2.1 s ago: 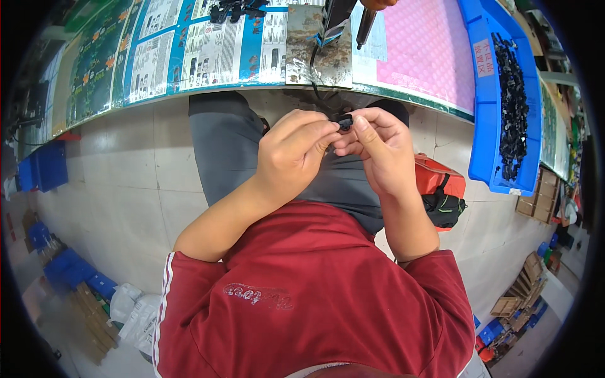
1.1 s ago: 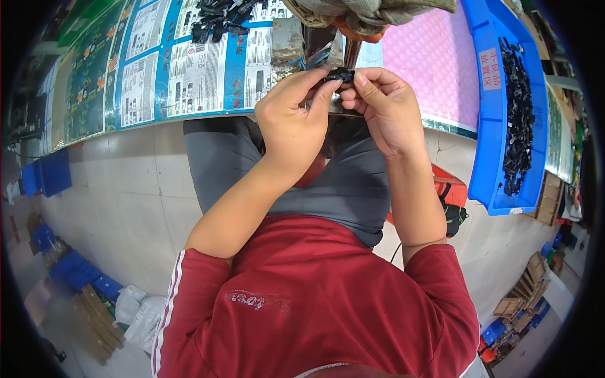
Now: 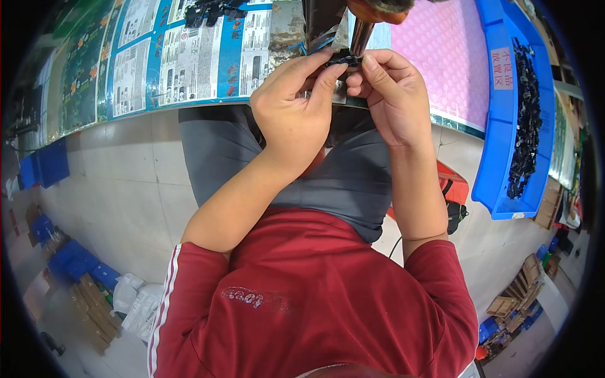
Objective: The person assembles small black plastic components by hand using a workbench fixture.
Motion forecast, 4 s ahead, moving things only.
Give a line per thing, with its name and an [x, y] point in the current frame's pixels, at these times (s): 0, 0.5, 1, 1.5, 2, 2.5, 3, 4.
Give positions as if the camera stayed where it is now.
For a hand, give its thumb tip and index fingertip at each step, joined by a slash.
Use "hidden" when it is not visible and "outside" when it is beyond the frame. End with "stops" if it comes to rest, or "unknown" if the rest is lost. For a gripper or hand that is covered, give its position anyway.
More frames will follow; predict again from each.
black plastic clip: [345, 59] [345, 59] [345, 60] [345, 59] [318, 90] [310, 191] [276, 333] [294, 162]
left hand: [337, 69]/[330, 56] [337, 69]/[331, 56] [337, 69]/[331, 56] [338, 68]/[332, 56] [310, 101]/[303, 86] [288, 196]/[281, 185] [261, 307]/[254, 344] [283, 172]/[280, 162]
right hand: [373, 59]/[361, 57] [373, 60]/[362, 57] [372, 60]/[361, 57] [371, 60]/[361, 56] [372, 106]/[364, 92] [336, 219]/[337, 174] [322, 195]/[318, 158] [307, 188]/[313, 155]

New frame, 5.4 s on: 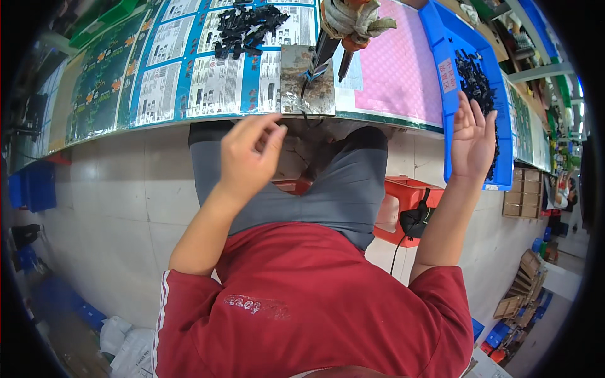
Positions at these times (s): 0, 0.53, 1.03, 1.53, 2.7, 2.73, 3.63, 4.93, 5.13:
black plastic clip: hidden hidden hidden hidden [263, 117] [268, 118] [293, 149] [305, 158] [313, 159]
left hand: [284, 130]/[282, 118] [273, 63]/[269, 56] [257, 64]/[246, 55] [253, 64]/[246, 53] [261, 125]/[262, 117] [265, 125]/[267, 117] [296, 162]/[293, 130] [305, 165]/[307, 150] [310, 166]/[311, 154]
right hand: [489, 107]/[474, 96] [380, 37]/[387, 23] [371, 37]/[371, 25] [382, 63]/[384, 63] [368, 128]/[368, 123] [362, 133]/[362, 128] [319, 161]/[315, 152] [322, 163]/[324, 156] [325, 159]/[328, 150]

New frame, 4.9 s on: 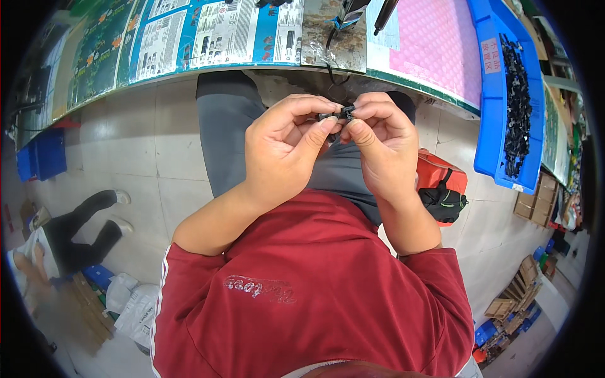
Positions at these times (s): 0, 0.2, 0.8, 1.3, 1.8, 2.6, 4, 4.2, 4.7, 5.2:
black plastic clip: [331, 116] [341, 118] [348, 118] [355, 86] [358, 49] [364, 39] [366, 36] stops
left hand: [330, 124]/[334, 106] [336, 126]/[340, 112] [340, 125]/[353, 120] [351, 93]/[354, 80] [356, 55]/[354, 45] [358, 45]/[353, 36] stops
right hand: [351, 125]/[354, 116] [356, 120]/[360, 110] [367, 102]/[358, 102] [375, 88]/[370, 84] [377, 51]/[372, 50] [386, 42]/[378, 39] [390, 41]/[382, 37] stops

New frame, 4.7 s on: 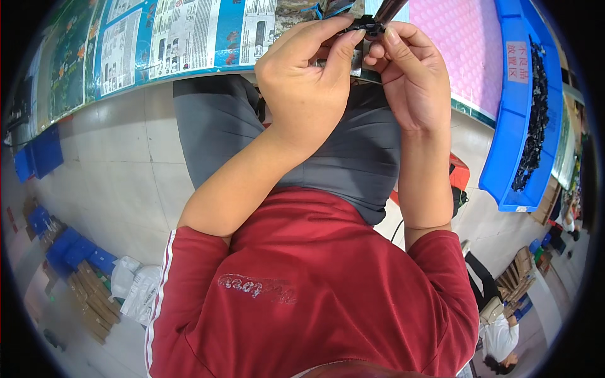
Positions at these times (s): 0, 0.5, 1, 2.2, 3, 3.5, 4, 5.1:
black plastic clip: [364, 26] [364, 26] [346, 41] outside [312, 171] [330, 164] hidden hidden
left hand: [355, 36]/[349, 22] [355, 35]/[349, 23] [340, 49]/[333, 39] outside [298, 184]/[286, 165] [307, 163]/[309, 166] [329, 161]/[329, 134] [219, 2]/outside
right hand: [397, 36]/[385, 27] [398, 34]/[386, 27] [393, 47]/[381, 44] [368, 234]/[360, 192] [334, 203]/[335, 157] [331, 186]/[329, 162] [422, 135]/[417, 119] outside

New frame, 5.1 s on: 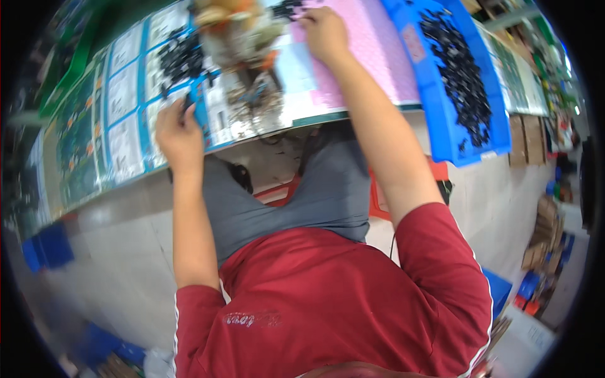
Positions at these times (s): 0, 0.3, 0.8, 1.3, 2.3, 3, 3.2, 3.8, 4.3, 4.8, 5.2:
black plastic clip: [186, 104] [184, 112] [268, 166] [281, 175] [267, 178] [271, 176] [273, 179] [277, 182] [281, 172] [283, 148] [283, 114]
small black plastic insert: hidden hidden [294, 170] [289, 171] [282, 174] [283, 173] [288, 176] [289, 177] [284, 168] hidden hidden
left hand: [190, 106]/[182, 98] [188, 119]/[181, 112] [264, 173]/[259, 166] [283, 184]/[280, 162] [269, 182]/[267, 167] [272, 180]/[268, 166] [276, 183]/[272, 169] [279, 186]/[274, 176] [274, 176]/[271, 171] [283, 163]/[281, 158] [278, 121]/[276, 111]
right hand: [302, 20]/[304, 19] [319, 22]/[321, 22] [301, 172]/[299, 167] [292, 174]/[291, 168] [289, 177]/[291, 170] [302, 172]/[297, 170] [298, 179]/[298, 178] [295, 179]/[298, 178] [291, 171]/[290, 161] [293, 145]/[294, 148] [298, 110]/[296, 112]

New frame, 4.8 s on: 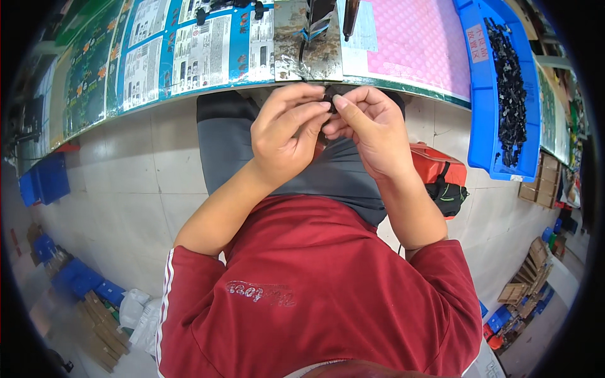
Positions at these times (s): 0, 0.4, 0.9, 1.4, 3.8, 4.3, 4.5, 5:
black plastic clip: [331, 98] [336, 64] [338, 47] [336, 45] [328, 61] [333, 96] [333, 88] [334, 56]
left hand: [327, 114]/[328, 108] [330, 69]/[330, 58] [333, 54]/[326, 46] [330, 52]/[320, 40] [323, 69]/[317, 57] [321, 108]/[314, 89] [323, 99]/[318, 82] [327, 60]/[323, 50]
right hand: [342, 98]/[341, 103] [354, 64]/[350, 65] [359, 47]/[353, 48] [358, 44]/[352, 45] [365, 69]/[355, 66] [366, 110]/[354, 90] [358, 97]/[348, 83] [353, 61]/[346, 56]

